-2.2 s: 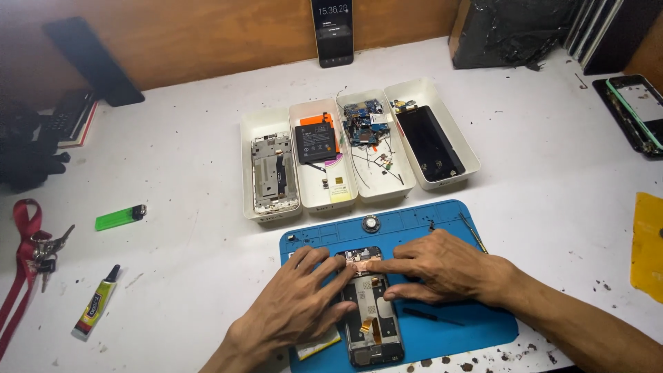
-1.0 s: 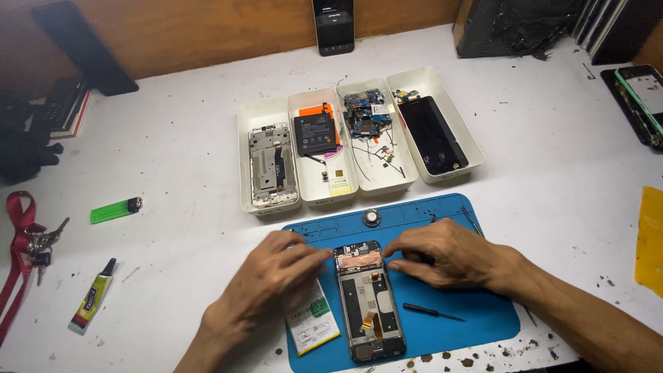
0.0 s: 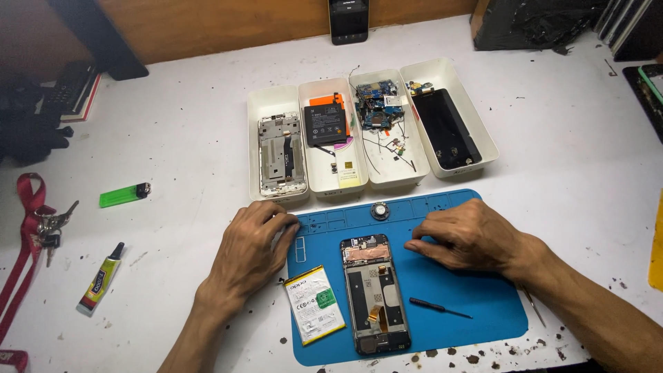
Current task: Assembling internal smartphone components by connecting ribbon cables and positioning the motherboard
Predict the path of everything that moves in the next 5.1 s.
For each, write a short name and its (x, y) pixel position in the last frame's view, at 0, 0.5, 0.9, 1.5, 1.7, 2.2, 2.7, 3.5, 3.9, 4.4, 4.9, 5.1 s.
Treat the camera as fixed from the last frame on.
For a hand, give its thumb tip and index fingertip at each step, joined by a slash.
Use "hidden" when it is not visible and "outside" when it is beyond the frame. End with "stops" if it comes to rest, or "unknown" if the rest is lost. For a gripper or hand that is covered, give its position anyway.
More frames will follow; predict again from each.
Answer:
tiny silver and black phone component: (298, 223) (310, 229) (330, 242) (337, 245) (344, 240) (346, 241) stops
left hand: (295, 225)/(296, 223) (306, 232)/(306, 230) (327, 242)/(327, 241) (329, 244)/(331, 242) (324, 240)/(325, 241) (326, 246)/(331, 239) (324, 253)/(343, 244) stops
right hand: (407, 242)/(415, 242) (397, 241)/(400, 239) (346, 250)/(336, 246) (345, 246)/(340, 243) (349, 242)/(346, 235) (349, 244)/(349, 238) (350, 246)/(349, 240) (349, 245)/(349, 241) (352, 245)/(349, 241) (365, 230)/(363, 229) (396, 229)/(393, 228) (391, 236)/(387, 233)

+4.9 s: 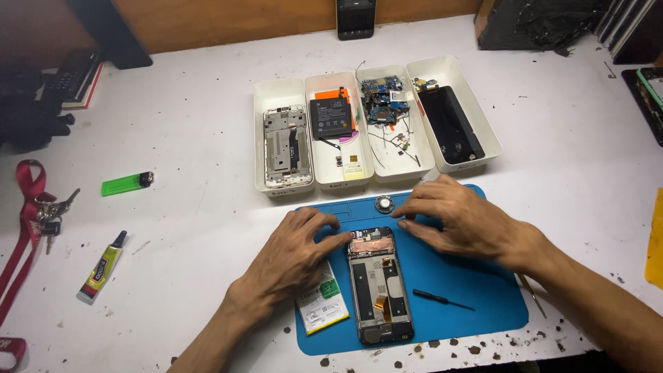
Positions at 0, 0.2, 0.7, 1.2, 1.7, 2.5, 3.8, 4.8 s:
left hand: (325, 241)/(351, 237) (325, 242)/(350, 238) (323, 244)/(348, 234) (342, 251)/(362, 225) (341, 236)/(358, 232) (324, 239)/(330, 234) (339, 264)/(362, 241) (345, 263)/(364, 242)
right hand: (401, 221)/(398, 220) (396, 228)/(392, 225) (398, 228)/(394, 224) (409, 230)/(403, 220) (406, 224)/(402, 220) (385, 269)/(363, 234) (391, 268)/(384, 238) (399, 248)/(389, 235)

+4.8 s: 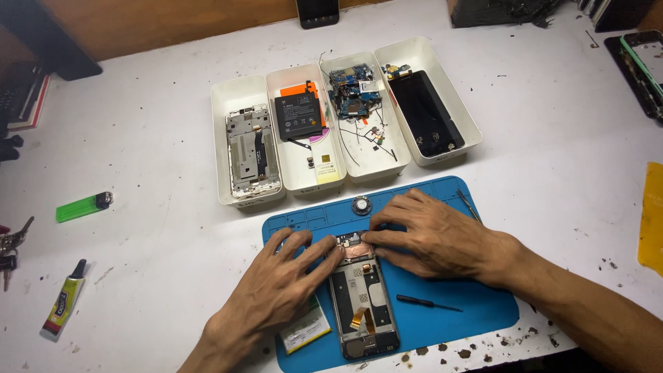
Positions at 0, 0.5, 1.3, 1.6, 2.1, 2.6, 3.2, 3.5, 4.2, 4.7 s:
left hand: (323, 274)/(340, 250) (321, 274)/(343, 249) (319, 278)/(337, 254) (312, 279)/(336, 255) (248, 218)/(252, 215) (259, 227)/(268, 226) (271, 232)/(275, 235) (270, 231)/(272, 237) (316, 278)/(334, 254) (318, 274)/(336, 253)
right hand: (377, 253)/(366, 240) (380, 252)/(362, 243) (381, 258)/(357, 246) (380, 258)/(358, 248) (378, 251)/(357, 254) (374, 255)/(356, 256) (387, 221)/(378, 210) (387, 219)/(381, 212) (385, 288)/(359, 251) (381, 292)/(354, 251)

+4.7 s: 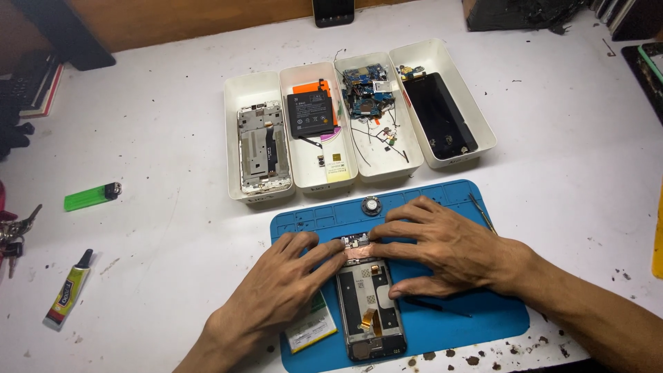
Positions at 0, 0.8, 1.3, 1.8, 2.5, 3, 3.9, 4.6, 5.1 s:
left hand: (326, 274)/(345, 253) (326, 278)/(349, 253) (331, 274)/(347, 256) (333, 277)/(348, 257) (292, 250)/(310, 229) (269, 240)/(290, 224) (324, 288)/(350, 255) (322, 278)/(353, 255) (307, 255)/(320, 235)
right hand: (390, 294)/(364, 252) (390, 287)/(366, 254) (389, 289)/(369, 253) (388, 291)/(369, 254) (387, 291)/(366, 254) (387, 274)/(366, 254) (388, 263)/(359, 252) (391, 333)/(375, 325) (389, 314)/(378, 305)

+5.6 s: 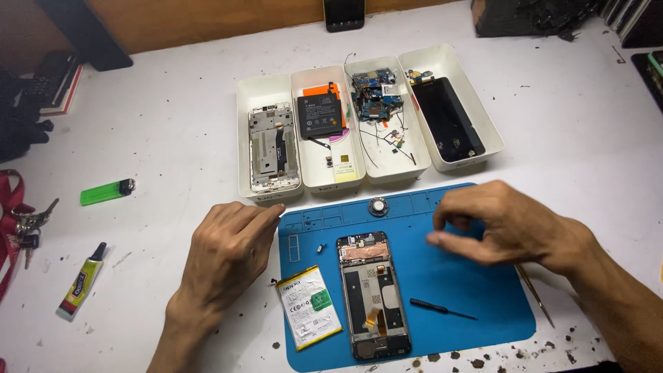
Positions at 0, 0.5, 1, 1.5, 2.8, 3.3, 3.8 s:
small black screwdriver: (441, 310) (430, 257) (419, 203) (415, 206) (412, 217) stops
left hand: (274, 224)/(281, 208) (285, 227)/(292, 212) (359, 242)/(373, 216) (363, 233)/(376, 217) (371, 241)/(377, 216) stops
right hand: (434, 247)/(443, 243) (442, 297)/(421, 289) (427, 207)/(423, 195) (421, 209)/(420, 205) (408, 228)/(408, 217) stops

